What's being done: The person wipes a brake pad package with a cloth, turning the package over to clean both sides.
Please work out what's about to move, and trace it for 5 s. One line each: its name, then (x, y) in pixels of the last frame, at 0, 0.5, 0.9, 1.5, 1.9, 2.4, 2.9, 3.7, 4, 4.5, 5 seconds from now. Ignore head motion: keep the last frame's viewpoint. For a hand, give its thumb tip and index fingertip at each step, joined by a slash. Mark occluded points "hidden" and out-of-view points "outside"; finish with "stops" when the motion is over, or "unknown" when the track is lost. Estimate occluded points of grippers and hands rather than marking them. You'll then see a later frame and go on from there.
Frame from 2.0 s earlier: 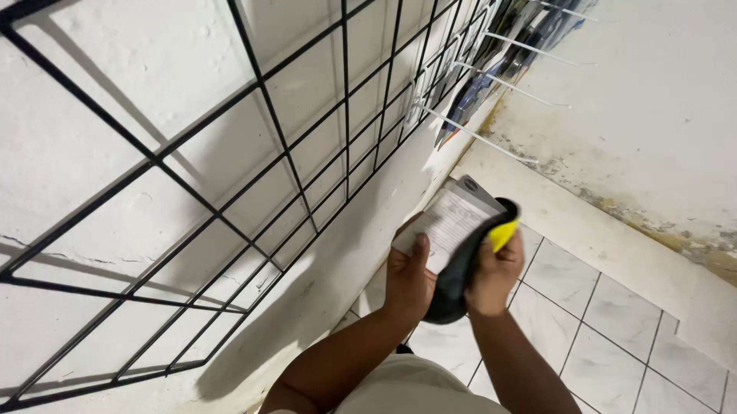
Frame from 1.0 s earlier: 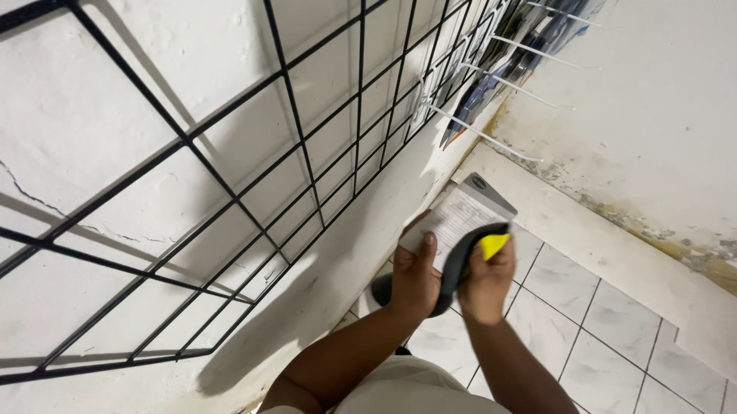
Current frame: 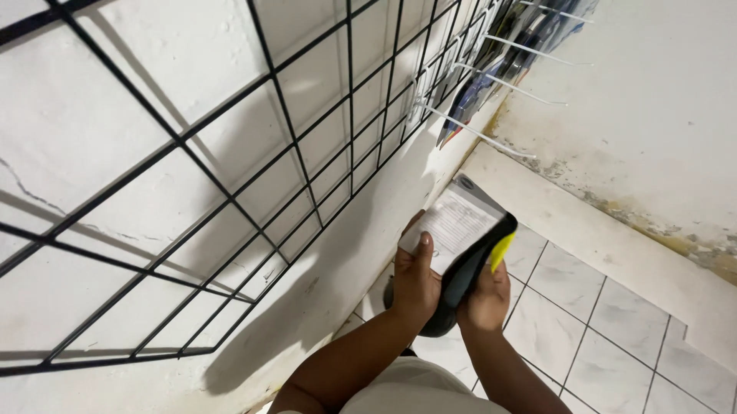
blue brake pad package: (454, 225) (465, 214) (464, 223) (460, 226) (433, 228) (448, 231) (436, 227) (425, 219) (426, 223) (434, 230) (446, 237)
yellow and dark gray cloth: (472, 267) (476, 255) (461, 248) (481, 258) (439, 267) (475, 268) (436, 261) (437, 282) (444, 267) (440, 275) (450, 286)
left hand: (431, 237)/(430, 212) (431, 228)/(442, 213) (444, 255)/(450, 223) (436, 229)/(440, 210) (396, 217)/(425, 227) (397, 231)/(443, 228) (382, 229)/(442, 219) (411, 231)/(418, 203) (411, 233)/(422, 207) (398, 218)/(434, 241) (419, 233)/(450, 229)
right hand: (483, 263)/(483, 256) (446, 285)/(443, 239) (464, 258)/(476, 213) (486, 248)/(483, 248) (441, 287)/(435, 262) (418, 287)/(420, 247) (405, 299)/(409, 260) (435, 288)/(448, 247) (436, 287)/(436, 263) (451, 297)/(434, 286) (468, 301)/(457, 299)

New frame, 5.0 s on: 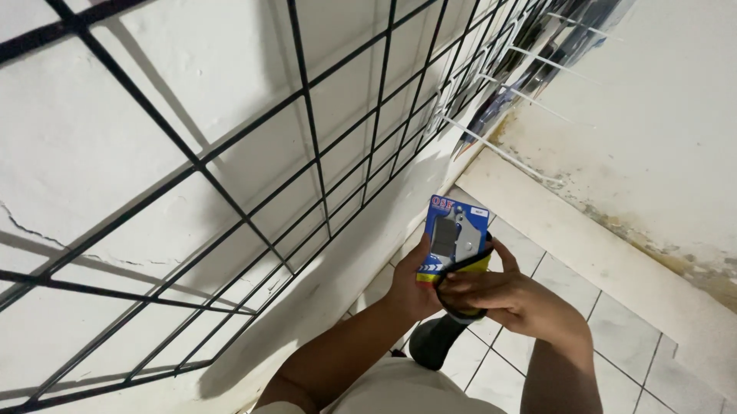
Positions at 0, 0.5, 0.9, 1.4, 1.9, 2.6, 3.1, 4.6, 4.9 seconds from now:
blue brake pad package: (454, 243) (458, 237) (435, 227) (438, 227) (436, 233) (435, 234) (430, 228) (428, 246) (436, 259)
yellow and dark gray cloth: (456, 293) (453, 288) (446, 284) (442, 262) (440, 267) (438, 281) (436, 281) (438, 290) (456, 275)
left hand: (426, 238)/(458, 235) (428, 238)/(454, 237) (397, 214)/(429, 236) (396, 222)/(451, 224) (396, 229)/(445, 232) (398, 233)/(427, 234) (395, 228)/(423, 227) (386, 251)/(418, 239) (398, 260)/(432, 264)
right hand: (475, 309)/(463, 307) (449, 314)/(444, 299) (449, 300)/(439, 287) (427, 290)/(420, 265) (424, 307)/(415, 266) (432, 312)/(431, 274) (433, 310)/(434, 270) (425, 304)/(450, 256) (448, 276)/(471, 230)

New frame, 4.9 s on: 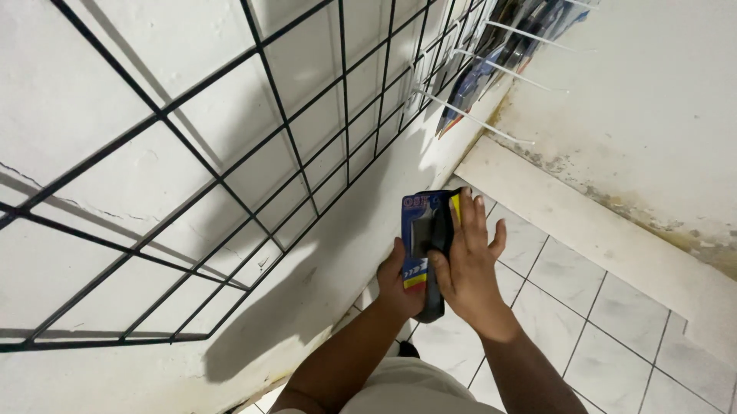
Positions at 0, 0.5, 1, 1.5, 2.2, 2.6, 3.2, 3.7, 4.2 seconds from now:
blue brake pad package: (426, 237) (442, 237) (441, 222) (429, 210) (447, 220) (450, 222) (444, 214) (450, 220) (437, 206)
yellow and dark gray cloth: (440, 247) (436, 253) (441, 245) (437, 247) (446, 252) (449, 233) (444, 234) (446, 225) (441, 237)
left hand: (389, 239)/(422, 242) (401, 246)/(422, 255) (394, 224)/(439, 222) (378, 215)/(434, 211) (397, 213)/(450, 219) (394, 217)/(443, 221) (386, 207)/(444, 209) (397, 222)/(443, 218) (380, 207)/(445, 206)
right hand: (432, 249)/(453, 202) (421, 261)/(441, 207) (410, 286)/(423, 239) (393, 291)/(414, 241) (410, 274)/(425, 227) (418, 258)/(428, 215) (409, 261)/(421, 216) (422, 242)/(430, 201) (407, 282)/(408, 239)

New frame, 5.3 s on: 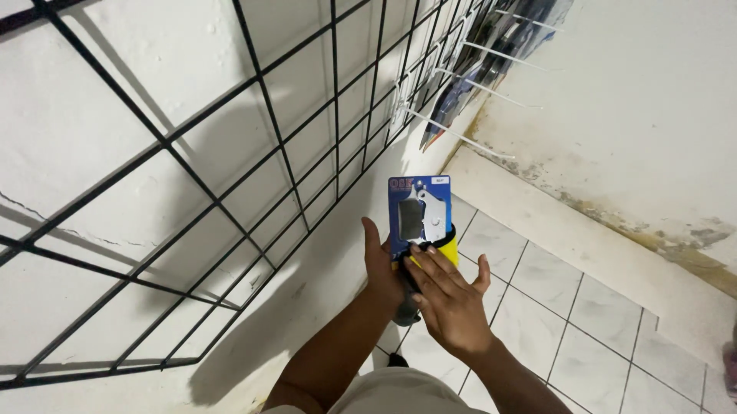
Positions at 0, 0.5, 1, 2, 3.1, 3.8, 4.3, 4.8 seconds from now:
blue brake pad package: (419, 222) (430, 230) (417, 230) (423, 235) (431, 239) (425, 250) (444, 232) (445, 234)
yellow and dark gray cloth: (424, 266) (429, 265) (438, 288) (440, 283) (449, 276) (451, 284) (463, 256) (456, 277)
left hand: (362, 225)/(415, 222) (372, 225)/(436, 224) (376, 220)/(417, 208) (383, 236)/(410, 221) (397, 239)/(429, 225) (385, 245)/(423, 236) (451, 276)/(450, 255) (432, 241)/(424, 245)
right hand: (412, 295)/(409, 261) (404, 301)/(396, 268) (461, 289)/(446, 272) (457, 260)/(453, 225) (462, 269)/(463, 221) (461, 229)/(463, 195) (493, 214)/(484, 212) (479, 250)/(505, 213)

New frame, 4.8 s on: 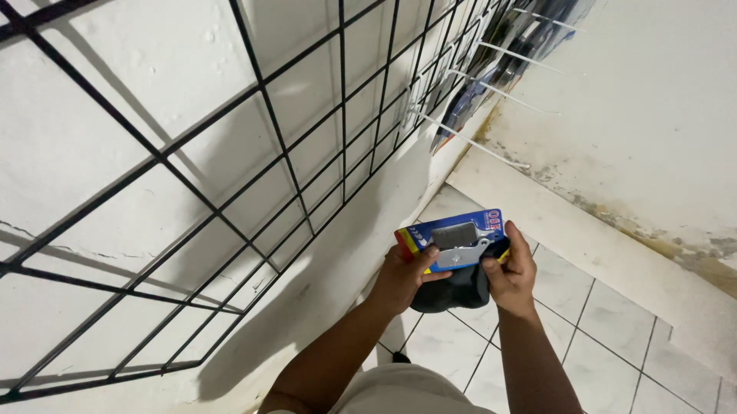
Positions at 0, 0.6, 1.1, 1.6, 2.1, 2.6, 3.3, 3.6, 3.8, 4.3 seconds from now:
left hand: (439, 247)/(431, 251) (437, 242)/(437, 240) (433, 246)/(434, 252) (430, 242)/(431, 245) (428, 245)/(429, 242) (423, 244)/(424, 243) (430, 251)/(429, 248) (417, 243)/(421, 244) (418, 244)/(422, 246) (428, 249)/(429, 255)
right hand: (487, 257)/(515, 220) (479, 242)/(483, 234) (490, 237)/(490, 238) (499, 236)/(488, 241) (465, 259)/(483, 219) (467, 247)/(472, 242) (494, 238)/(486, 243) (469, 249)/(471, 252) (472, 248)/(476, 246) (466, 248)/(471, 246)

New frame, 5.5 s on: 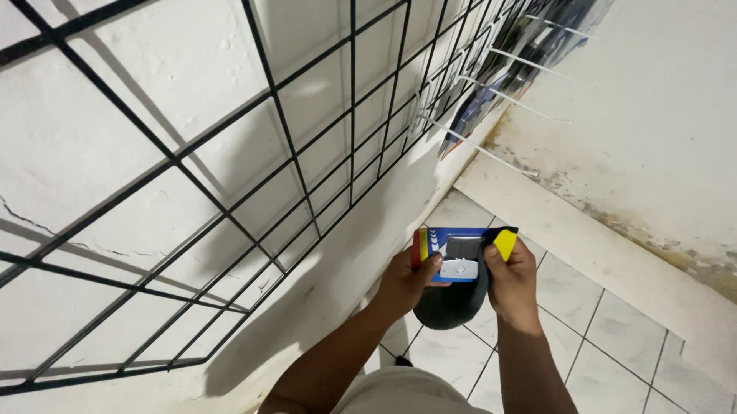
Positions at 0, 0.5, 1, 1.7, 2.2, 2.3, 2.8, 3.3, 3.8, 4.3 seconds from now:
blue brake pad package: (463, 254) (455, 250) (456, 235) (447, 234) (445, 227) (446, 232) (435, 222) stops
yellow and dark gray cloth: (470, 287) (466, 285) (454, 284) (454, 275) (446, 278) (446, 277) (439, 275) (448, 273) stops
left hand: (440, 254)/(435, 265) (431, 249)/(430, 255) (439, 251)/(420, 221) (450, 240)/(445, 259) (433, 238)/(431, 238) (437, 245)/(431, 235) (433, 245)/(428, 218) (439, 228)/(430, 216) (433, 243)/(407, 205) (436, 252)/(414, 206)
right hand: (486, 243)/(485, 247) (469, 248)/(474, 248) (459, 250)/(475, 233) (482, 239)/(479, 233) (448, 250)/(457, 241) (453, 248)/(465, 240) (457, 248)/(461, 238) (453, 248)/(463, 244) (491, 250)/(474, 234) (461, 253)/(465, 243)

